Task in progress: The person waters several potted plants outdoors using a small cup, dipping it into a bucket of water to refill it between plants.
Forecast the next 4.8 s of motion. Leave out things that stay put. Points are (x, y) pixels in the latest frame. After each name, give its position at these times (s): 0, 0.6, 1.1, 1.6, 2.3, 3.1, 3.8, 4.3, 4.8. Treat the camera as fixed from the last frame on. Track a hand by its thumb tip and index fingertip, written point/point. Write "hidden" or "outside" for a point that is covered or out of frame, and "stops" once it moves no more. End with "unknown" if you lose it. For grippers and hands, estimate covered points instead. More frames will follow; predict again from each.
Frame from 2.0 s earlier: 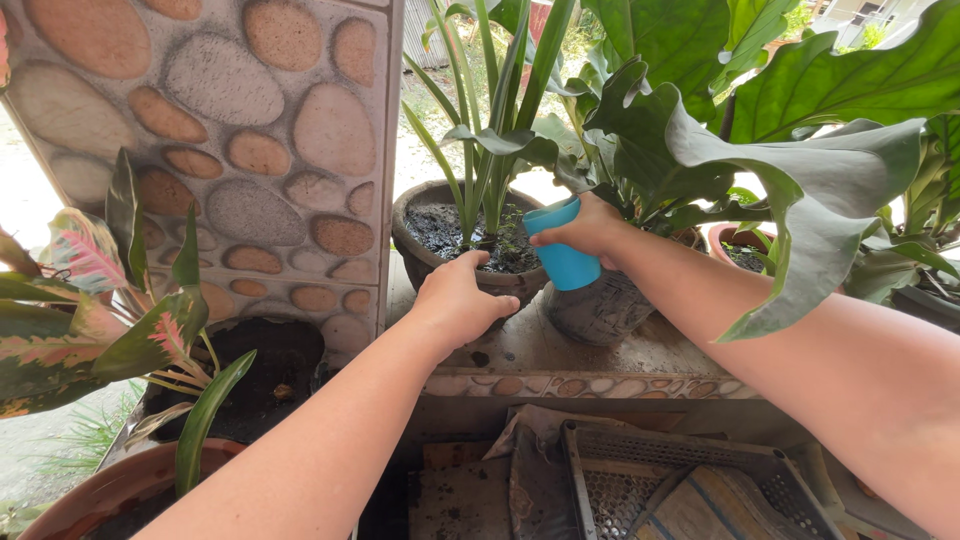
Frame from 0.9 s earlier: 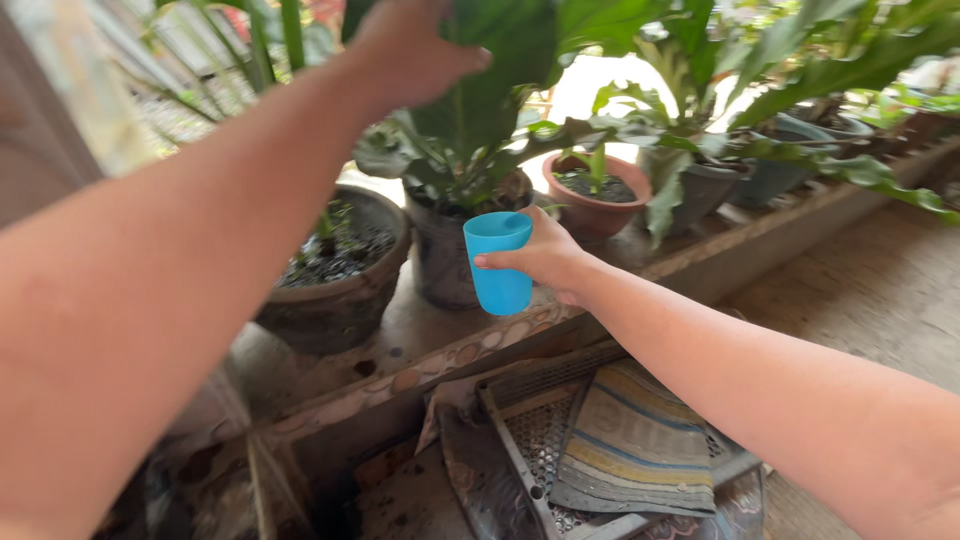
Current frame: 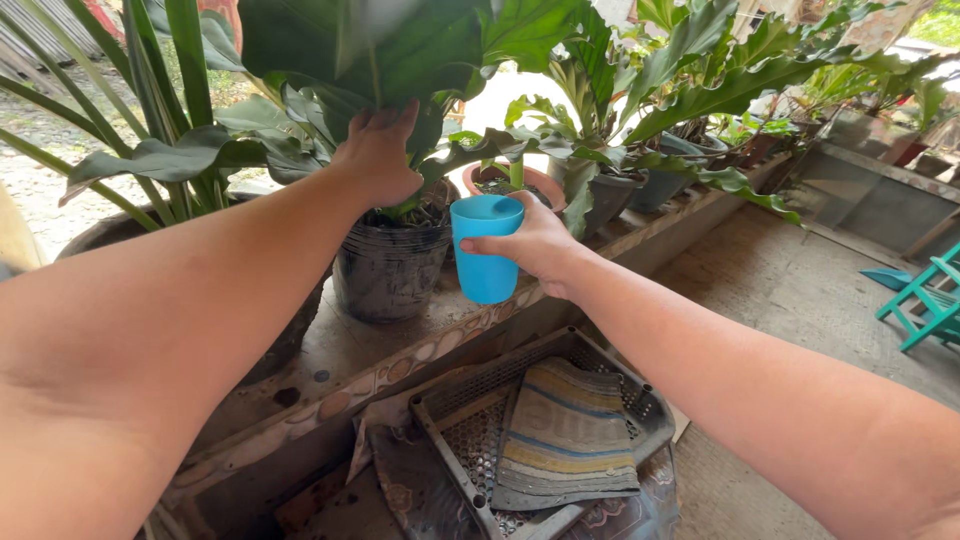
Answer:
blue plastic cup: (486, 249) (491, 215) (493, 205) (498, 214) (485, 213) (470, 209) (489, 201) (470, 177) (455, 168)
large wavy green leaf: (367, 52) (347, 55) (355, 58) (354, 60) (350, 61) (335, 59) (344, 61) (337, 63) (325, 58)
left hand: (414, 180)/(411, 94) (366, 139)/(378, 67) (365, 142)/(385, 74) (370, 149)/(384, 80) (365, 147)/(380, 79) (373, 163)/(378, 94) (370, 169)/(381, 102) (362, 159)/(375, 97) (362, 163)/(375, 100)
right hand: (465, 249)/(494, 206) (469, 212)/(490, 173) (465, 208)/(496, 156) (471, 221)/(491, 173) (457, 222)/(480, 170) (446, 210)/(478, 169) (468, 204)/(487, 179) (450, 185)/(469, 158) (435, 170)/(466, 140)

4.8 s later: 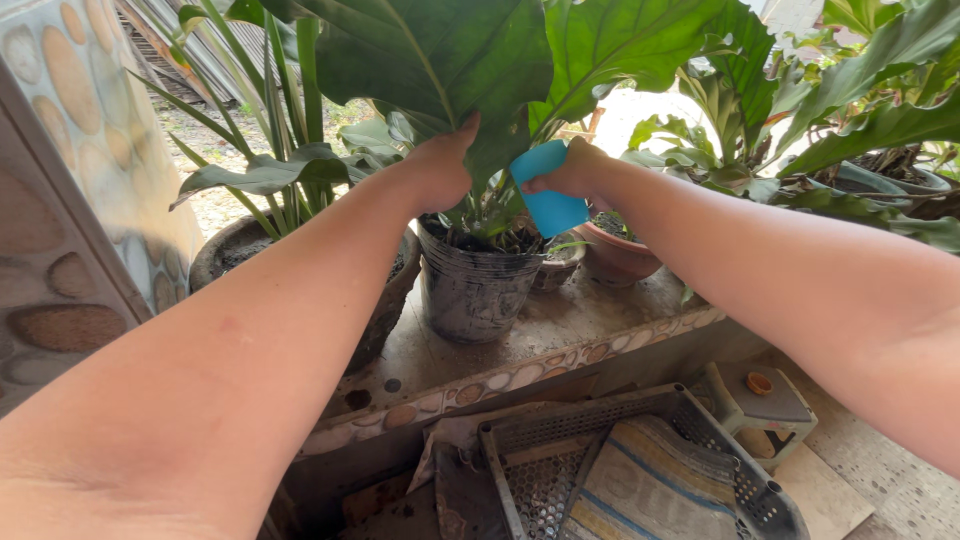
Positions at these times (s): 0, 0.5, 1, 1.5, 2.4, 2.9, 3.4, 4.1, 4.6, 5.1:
blue plastic cup: (549, 189) (563, 235) (544, 221) (589, 349) hidden hidden hidden hidden outside hidden
large wavy green leaf: (423, 63) (428, 66) (414, 89) (342, 137) hidden hidden hidden hidden hidden hidden
left hand: (447, 178)/(471, 110) (434, 183)/(475, 114) (442, 207)/(477, 133) (446, 320)/(447, 284) unknown
right hand: (525, 190)/(565, 158) (538, 255)/(541, 190) (517, 242)/(551, 184) (578, 341)/(598, 316) unknown

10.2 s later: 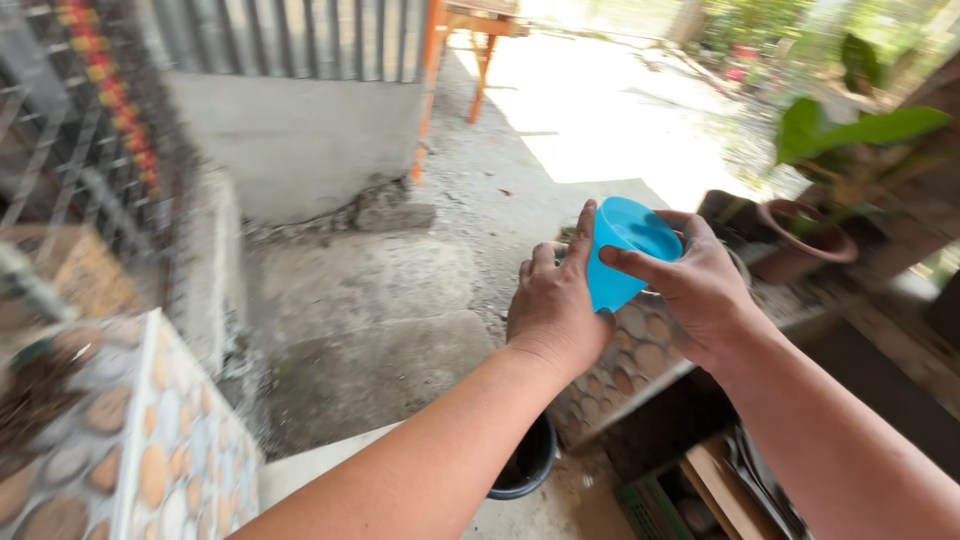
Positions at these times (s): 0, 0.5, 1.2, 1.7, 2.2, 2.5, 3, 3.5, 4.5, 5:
blue plastic cup: (629, 252) (778, 316) outside outside outside outside outside outside outside outside
left hand: (603, 319)/(587, 198) (761, 382)/(739, 248) outside outside outside outside outside outside outside outside
right hand: (608, 254)/(641, 215) (752, 311)/(817, 281) outside outside outside outside outside outside outside outside

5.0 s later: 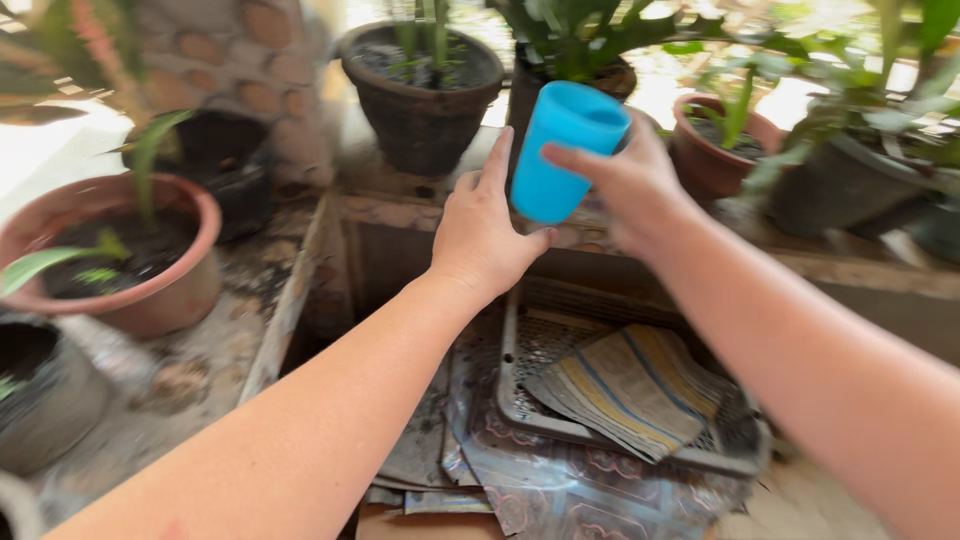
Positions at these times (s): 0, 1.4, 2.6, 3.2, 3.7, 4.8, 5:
blue plastic cup: (567, 153) (495, 66) (498, 77) (631, 95) (680, 92) (740, 61) (738, 51)
left hand: (555, 240)/(502, 123) (356, 205)/(307, 142) (459, 170)/(413, 84) (507, 160)/(468, 107) (555, 178)/(547, 126) (712, 15)/(725, 14) (699, 11)/(707, 15)
right hand: (547, 154)/(577, 108) (474, 74)/(501, 32) (474, 60)/(509, 45) (619, 76)/(645, 51) (674, 76)/(691, 45) (727, 47)/(773, 11) (724, 36)/(768, 4)

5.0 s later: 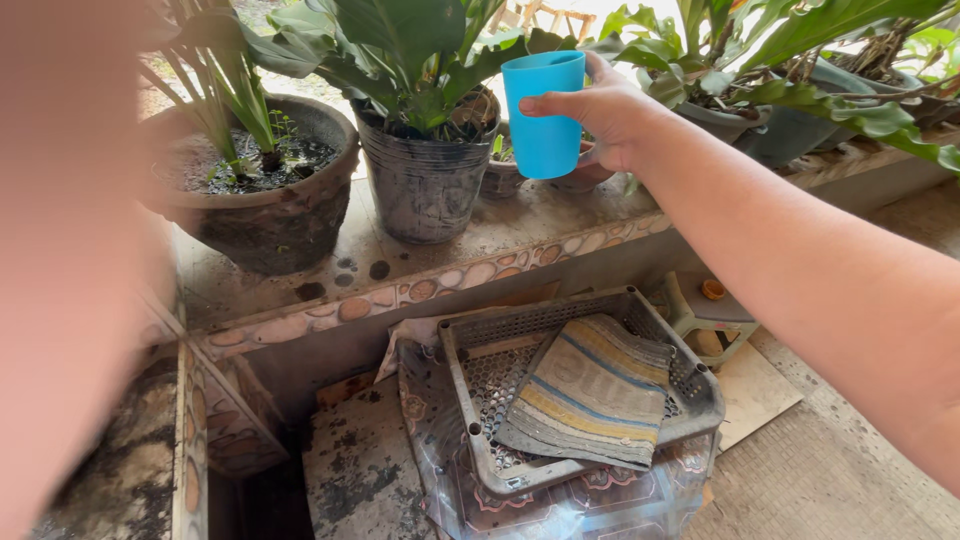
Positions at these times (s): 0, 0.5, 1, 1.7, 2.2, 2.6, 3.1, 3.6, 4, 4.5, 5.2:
blue plastic cup: (545, 114) (523, 119) (505, 100) (507, 116) outside outside outside (535, 40) (510, 80) (507, 90) (488, 258)
large wavy green leaf: (393, 27) outside outside outside outside outside outside outside outside outside (376, 8)
left hand: (490, 107)/(501, 98) (420, 39)/outside outside (417, 34)/outside (429, 38)/outside (441, 50)/outside (447, 56)/outside (421, 40)/outside (430, 40)/outside (422, 84)/outside (513, 298)/(452, 222)
right hand: (525, 111)/(555, 58) (501, 116)/(530, 81) (481, 100)/(516, 58) (481, 115)/(517, 74) outside outside outside (507, 33)/outside (498, 111)/(500, 50) (470, 83)/(501, 62) (483, 239)/(461, 227)

